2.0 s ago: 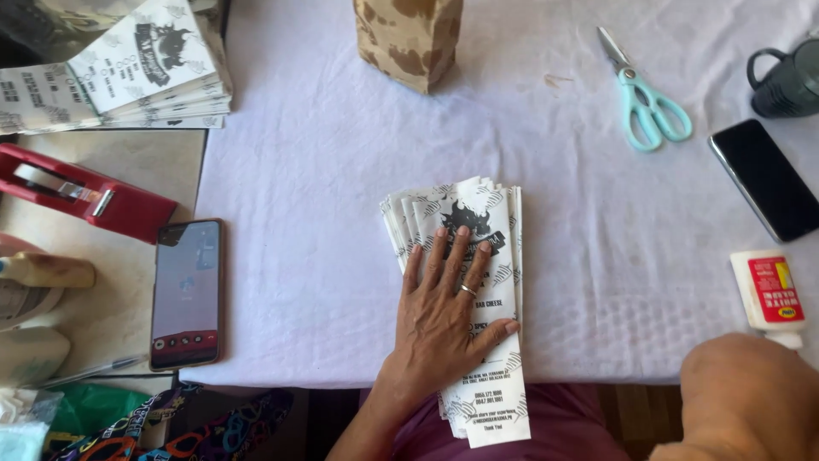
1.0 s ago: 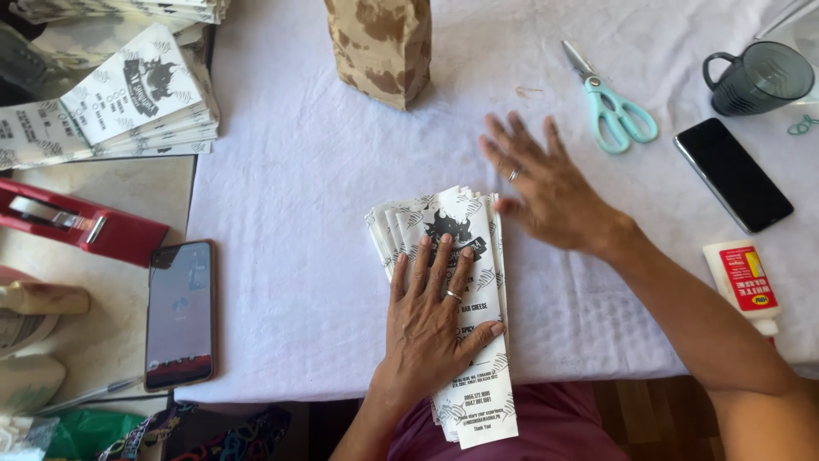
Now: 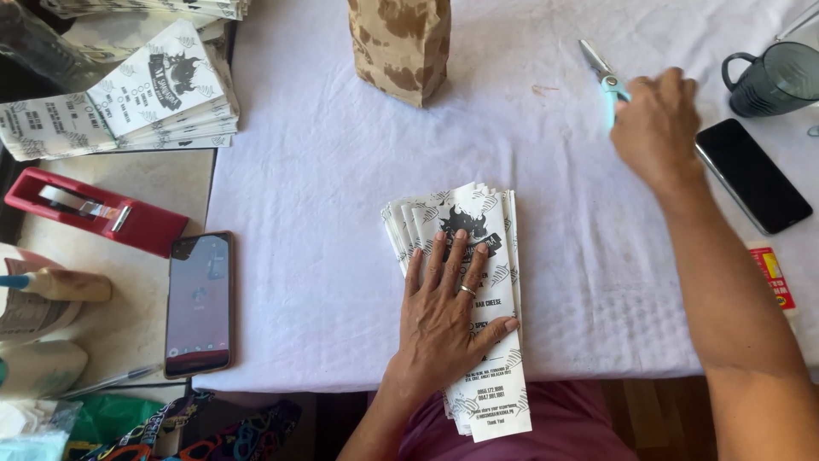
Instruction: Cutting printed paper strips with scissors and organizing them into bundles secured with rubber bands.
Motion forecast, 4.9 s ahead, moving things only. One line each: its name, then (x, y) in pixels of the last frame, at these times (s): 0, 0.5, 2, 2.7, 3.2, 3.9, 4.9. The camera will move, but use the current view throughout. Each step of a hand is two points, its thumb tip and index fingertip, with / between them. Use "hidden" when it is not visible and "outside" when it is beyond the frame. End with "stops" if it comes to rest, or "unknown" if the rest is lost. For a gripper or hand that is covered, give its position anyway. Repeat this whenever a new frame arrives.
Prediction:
stack of printed paper strips: (468, 307) (468, 307) (469, 308) (486, 309) (477, 321) (523, 282) (520, 174)
light blue scissors: (612, 90) (640, 63) stops
left hand: (515, 319)/(485, 244) (517, 316)/(487, 241) (513, 320)/(503, 255) (510, 301)/(404, 232) (489, 298)/(393, 238) (443, 319)/(479, 259) (525, 219)/(468, 142)
right hand: (615, 100)/(617, 85) (644, 90)/(667, 92) (513, 207)/(515, 157) (504, 239)/(531, 281) (474, 274)/(472, 258) (509, 244)/(503, 215) (528, 212)/(535, 137)

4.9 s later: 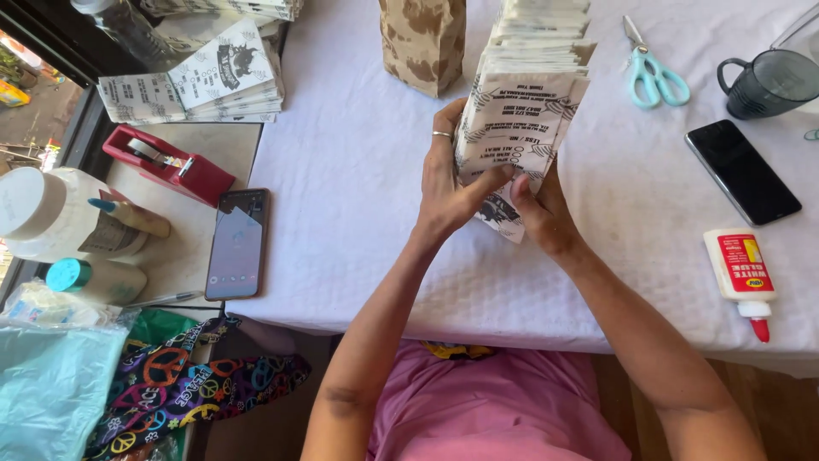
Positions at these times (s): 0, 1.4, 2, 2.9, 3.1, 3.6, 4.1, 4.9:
stack of printed paper strips: (512, 138) (521, 130) (516, 135) (524, 132) (523, 135) (470, 168) (489, 178) (509, 170)
left hand: (511, 172)/(470, 109) (508, 179)/(466, 92) (515, 193)/(466, 99) (514, 181)/(481, 115) (512, 178)/(494, 142) (474, 169)/(471, 164) (457, 180)/(459, 182) (475, 193)/(479, 173)
right hand: (517, 171)/(529, 112) (527, 179)/(545, 120) (516, 189)/(514, 140) (530, 167)/(540, 119) (529, 161)/(534, 117) (487, 191)/(501, 182) (506, 180)/(517, 178) (526, 197)/(530, 188)

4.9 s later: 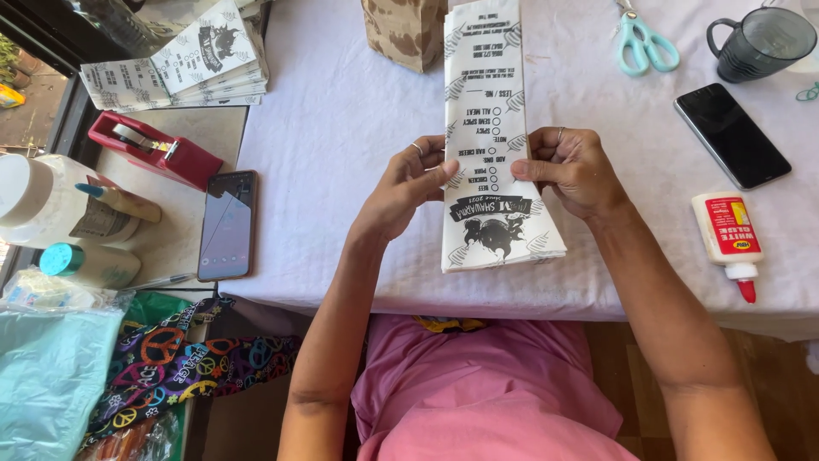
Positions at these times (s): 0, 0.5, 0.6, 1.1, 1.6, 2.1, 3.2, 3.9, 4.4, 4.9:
stack of printed paper strips: (493, 138) (519, 122) (516, 123) (522, 122) (467, 139) (478, 166) (490, 140) (485, 166) (493, 144) (498, 129)
left hand: (457, 161)/(462, 143) (482, 207)/(480, 174) (479, 213)/(476, 177) (479, 174)/(471, 142) (476, 166)/(444, 139) (453, 164)/(446, 133) (485, 182)/(451, 172) (490, 194)/(486, 169) (479, 168)/(482, 157) (477, 209)/(458, 138)
right hand: (511, 166)/(516, 157) (531, 143)/(538, 139) (529, 145)/(537, 142) (520, 155)/(549, 161) (484, 190)/(489, 203) (508, 214)/(513, 124) (522, 178)/(518, 171) (488, 231)/(512, 177) (510, 182)/(551, 104) (493, 200)/(503, 144)

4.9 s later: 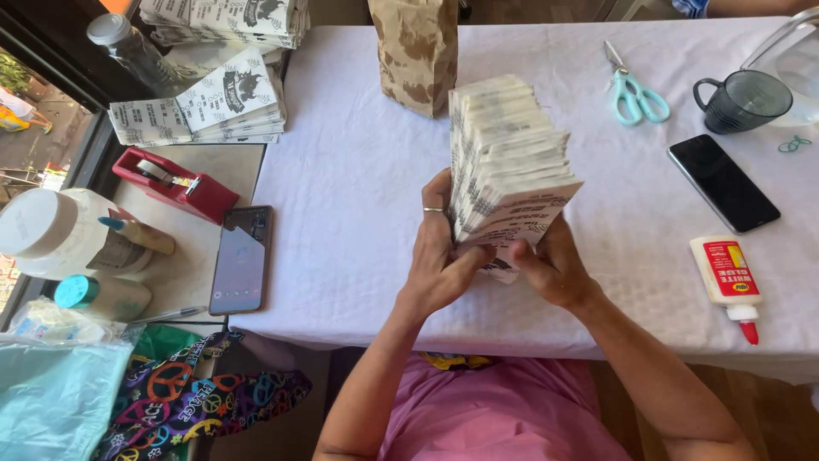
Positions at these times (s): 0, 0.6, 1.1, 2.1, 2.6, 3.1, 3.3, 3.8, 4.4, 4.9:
stack of printed paper strips: (503, 179) (507, 178) (501, 184) (474, 267) (477, 241) (495, 247) (490, 244) (496, 247) (515, 183) (469, 190)
left hand: (485, 254)/(466, 187) (491, 233)/(457, 167) (486, 233)/(438, 164) (378, 217)/(349, 153) (394, 262)/(376, 202) (449, 298)/(438, 205) (425, 294)/(431, 226) (426, 270)/(425, 240) (515, 219)/(497, 216) (479, 215)/(461, 199)
right hand: (497, 243)/(506, 192) (506, 233)/(537, 174) (498, 221)/(507, 177) (517, 268)/(496, 243) (532, 233)/(509, 215) (508, 246)/(506, 245) (511, 250)/(508, 247) (518, 229)/(512, 238) (541, 225)/(553, 213) (796, 138)/(794, 137)

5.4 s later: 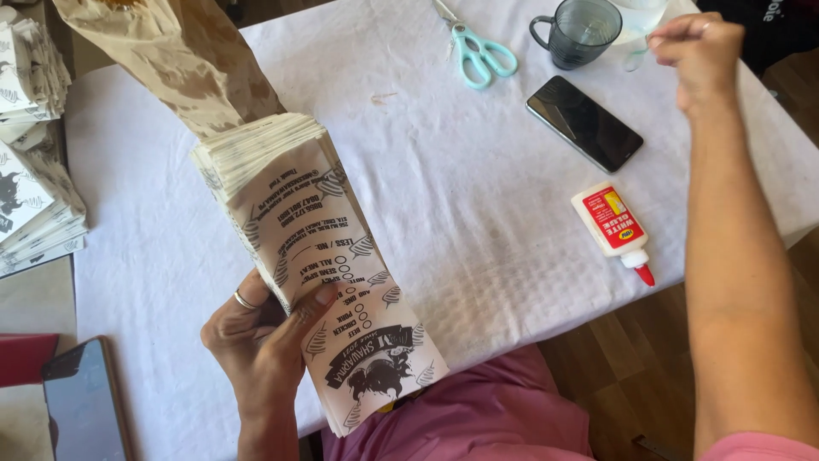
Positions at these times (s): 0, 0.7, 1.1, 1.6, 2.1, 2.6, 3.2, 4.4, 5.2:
stack of printed paper strips: (314, 262) (370, 303) (349, 325) (348, 345) (358, 366) (390, 386) outside (378, 341) (254, 335)
green rubber band: (636, 56) (526, 159) (474, 206) (463, 205) (348, 335) (458, 252) (465, 448) (380, 371) (256, 353)
left hand: (336, 289)/(313, 269) (371, 308)/(315, 351) (367, 316)/(330, 348) (368, 335)/(258, 237) (382, 353)/(372, 308) (351, 417)/(386, 417) outside (362, 363)/(313, 390) (229, 390)/(259, 302)
right hand: (647, 42)/(654, 31) (548, 136)/(545, 116) (497, 167)/(482, 154) (460, 191)/(511, 156) (383, 322)/(325, 272) (505, 283)/(463, 176) (553, 438)/(460, 396) (457, 337)/(422, 289) (325, 273)/(302, 240)

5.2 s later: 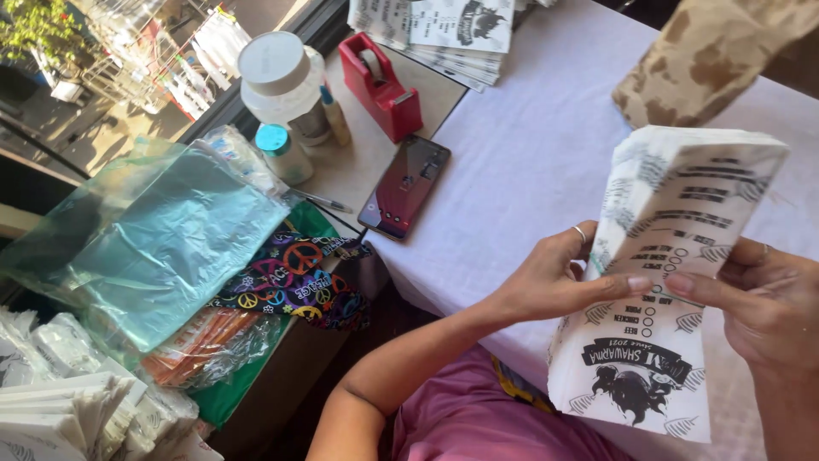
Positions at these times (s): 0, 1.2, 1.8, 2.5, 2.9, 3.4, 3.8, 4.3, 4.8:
stack of printed paper strips: (653, 275) (447, 53) (437, 59) (438, 78) (401, 81) stops
green rubber band: (646, 287) hidden (433, 55) (433, 74) (396, 77) stops
red tape dispenser: (380, 87) (380, 87) (380, 87) (374, 96) (363, 107) (364, 116) stops
left hand: (638, 293)/(625, 251) (506, 51)/(439, 8) (520, 72)/(486, 35) (408, 125)/(383, 112) (402, 132)/(375, 100) (547, 145)/(533, 133) (543, 144)/(535, 132) (543, 148)/(536, 138) (539, 154)/(531, 143)
right hand: (677, 281)/(686, 245) (498, 75)/(502, 68) (496, 77)/(502, 52) (484, 85)/(496, 67) (453, 83)/(475, 68) outside outside outside outside

